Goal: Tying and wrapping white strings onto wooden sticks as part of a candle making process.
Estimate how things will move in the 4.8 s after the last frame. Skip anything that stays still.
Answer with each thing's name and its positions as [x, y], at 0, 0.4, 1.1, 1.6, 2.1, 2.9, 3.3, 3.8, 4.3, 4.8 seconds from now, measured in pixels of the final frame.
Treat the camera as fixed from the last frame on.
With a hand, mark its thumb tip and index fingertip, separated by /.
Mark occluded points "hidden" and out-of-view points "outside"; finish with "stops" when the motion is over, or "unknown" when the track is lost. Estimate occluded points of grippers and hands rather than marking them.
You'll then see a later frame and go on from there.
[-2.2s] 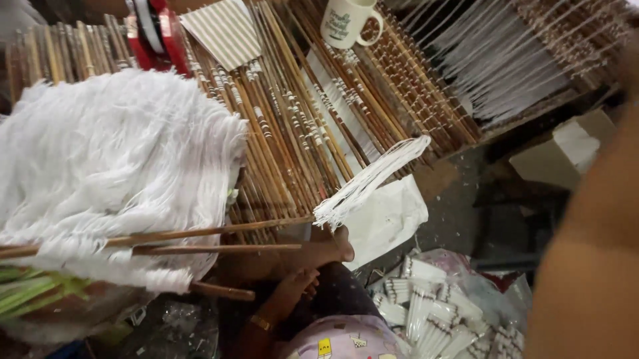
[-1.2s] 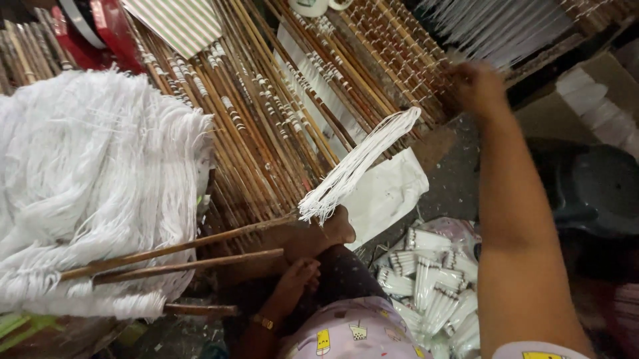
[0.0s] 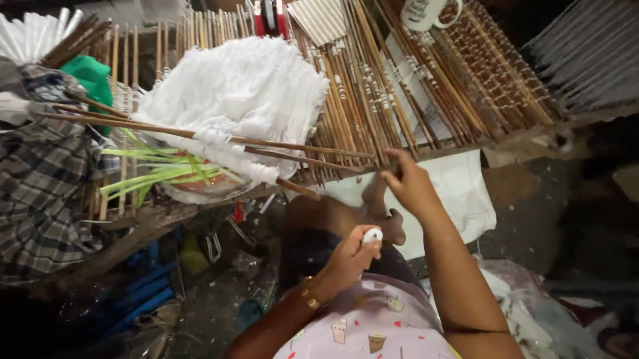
small bundle of white strings: [371, 236] [365, 216] [373, 222] [362, 225] [327, 215] [429, 241] [426, 233] [411, 230] [408, 225] [407, 223]
long wooden stick: hidden hidden [482, 318] [482, 250] [391, 202] [412, 225] [392, 208] [387, 207] [382, 200] [388, 201]
left hand: [376, 242]/[379, 229] [365, 209]/[372, 201] [370, 215]/[374, 202] [331, 216]/[338, 218] [308, 185]/[299, 193] [352, 208]/[368, 197] [418, 238]/[420, 235] [407, 223]/[409, 222] [398, 217]/[405, 216] [398, 217]/[403, 215]
right hand: [383, 171]/[389, 151] [400, 220]/[397, 216] [387, 228]/[393, 230] [382, 229]/[396, 228] [541, 200]/[531, 200] [437, 242]/[433, 224] [446, 231]/[439, 217] [426, 225]/[428, 215] [425, 216]/[424, 213] [429, 209]/[422, 205]

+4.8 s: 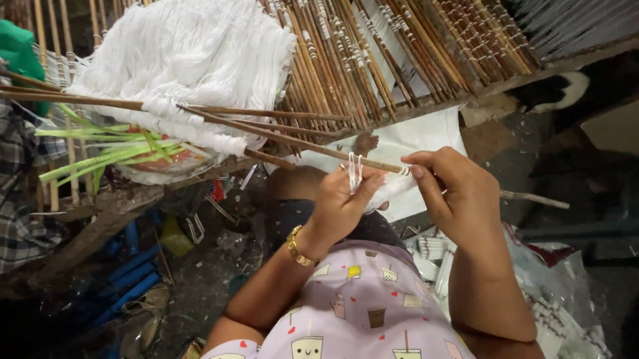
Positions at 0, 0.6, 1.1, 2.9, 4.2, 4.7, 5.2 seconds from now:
small bundle of white strings: [391, 185] [390, 186] [398, 189] [482, 205] [352, 206] [356, 200] [346, 204]
long wooden stick: [371, 164] [388, 164] [399, 158] [343, 140] [238, 178] [227, 165] [218, 165]
left hand: [383, 178]/[387, 177] [361, 166]/[368, 162] [338, 158]/[345, 158] [444, 239]/[456, 181] [321, 193]/[317, 178] [348, 190]/[355, 179] [308, 187]/[302, 172]
right hand: [413, 168]/[406, 164] [411, 174]/[424, 170] [427, 169]/[438, 168] [522, 183]/[518, 156] [371, 180]/[388, 170] [359, 184]/[379, 170] [376, 172]/[371, 168]

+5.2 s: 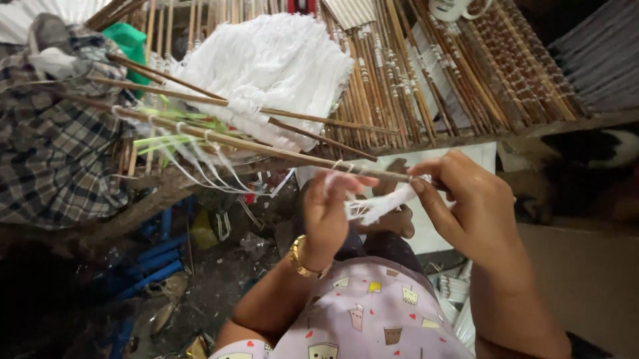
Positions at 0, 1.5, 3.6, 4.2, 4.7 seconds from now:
small bundle of white strings: [384, 204] [384, 203] [414, 177] [428, 194] [410, 210]
long wooden stick: [280, 153] [267, 152] [291, 139] [315, 154] [307, 151]
left hand: [352, 185]/[350, 169] [356, 184]/[359, 172] [395, 206]/[395, 173] [268, 193]/[268, 167] [295, 186]/[308, 162]
right hand: [417, 178]/[412, 175] [420, 174]/[415, 170] [456, 163]/[441, 141] [472, 175]/[467, 156] [469, 172]/[466, 157]

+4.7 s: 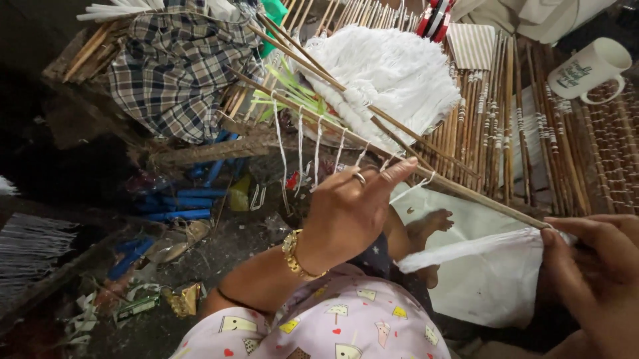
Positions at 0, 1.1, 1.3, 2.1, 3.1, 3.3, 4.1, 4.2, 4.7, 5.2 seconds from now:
small bundle of white strings: [471, 249] [467, 230] [461, 231] [456, 224] [461, 225] [462, 230] [469, 220] [473, 222] [517, 229] [476, 233]
long wooden stick: [394, 158] [320, 147] [310, 136] [310, 122] [314, 122] [316, 118] [329, 101] [342, 106] [345, 100] [317, 128]
left hand: [383, 181]/[410, 163] [448, 208]/[469, 205] [430, 201]/[442, 206] [458, 229]/[459, 222] [411, 193]/[418, 191] [404, 191]/[407, 187] [383, 164]/[396, 165] [392, 165]/[411, 176] [422, 275]/[420, 282] [458, 204]/[476, 212]
right hand: [550, 238]/[553, 223] [493, 238]/[488, 220] [519, 228]/[495, 212] [498, 219]/[480, 212] [499, 223]/[490, 216] [506, 225]/[497, 218] [510, 214]/[509, 208] [519, 215]/[517, 208] [559, 212]/[541, 202] [518, 226]/[509, 218]

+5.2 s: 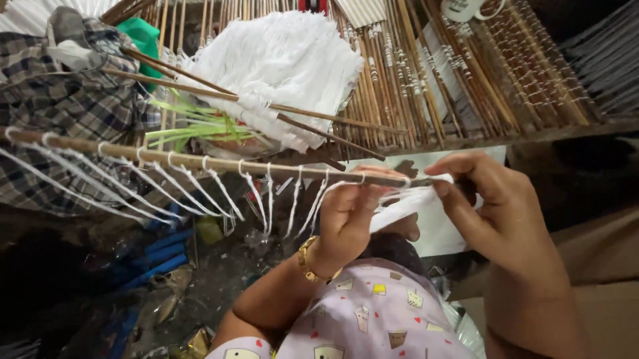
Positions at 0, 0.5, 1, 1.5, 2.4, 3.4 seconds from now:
small bundle of white strings: [404, 205] [407, 195] [407, 168] [423, 136] stops
long wooden stick: [210, 163] [221, 143] [187, 163] [195, 176] [218, 138] [230, 122]
left hand: [376, 186]/[398, 184] [383, 186]/[393, 182] [279, 169]/[283, 162] [279, 188]/[280, 185] [397, 184]/[401, 178] [418, 199]/[418, 190]
right hand: [440, 183]/[430, 177] [445, 178]/[430, 165] [471, 126]/[458, 111] [481, 82]/[482, 80] [427, 180]/[427, 174] [435, 167]/[422, 161]

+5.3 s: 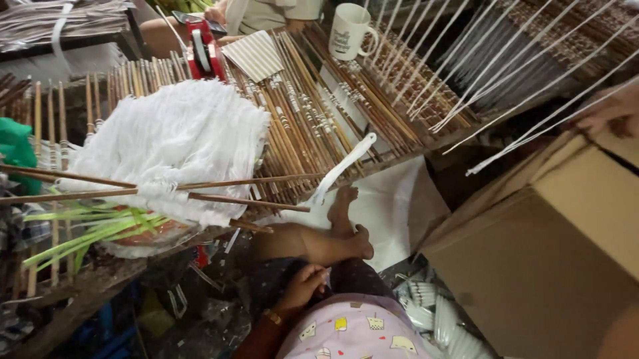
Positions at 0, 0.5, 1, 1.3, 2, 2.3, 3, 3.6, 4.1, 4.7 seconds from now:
small bundle of white strings: [342, 167] [342, 167] [342, 167] [342, 167] [342, 167] [342, 167] [338, 202] [328, 274] hidden hidden
long wooden stick: hidden hidden hidden [474, 71] [442, 79] [420, 67] hidden hidden hidden hidden
left hand: [325, 272]/[326, 278] [321, 271]/[322, 278] [327, 268]/[330, 278] [323, 267]/[325, 277] [323, 266]/[326, 273] [324, 263]/[326, 274] [333, 280]/[331, 272] [339, 281]/[329, 263] [329, 286]/[324, 278] [323, 301]/[322, 284]

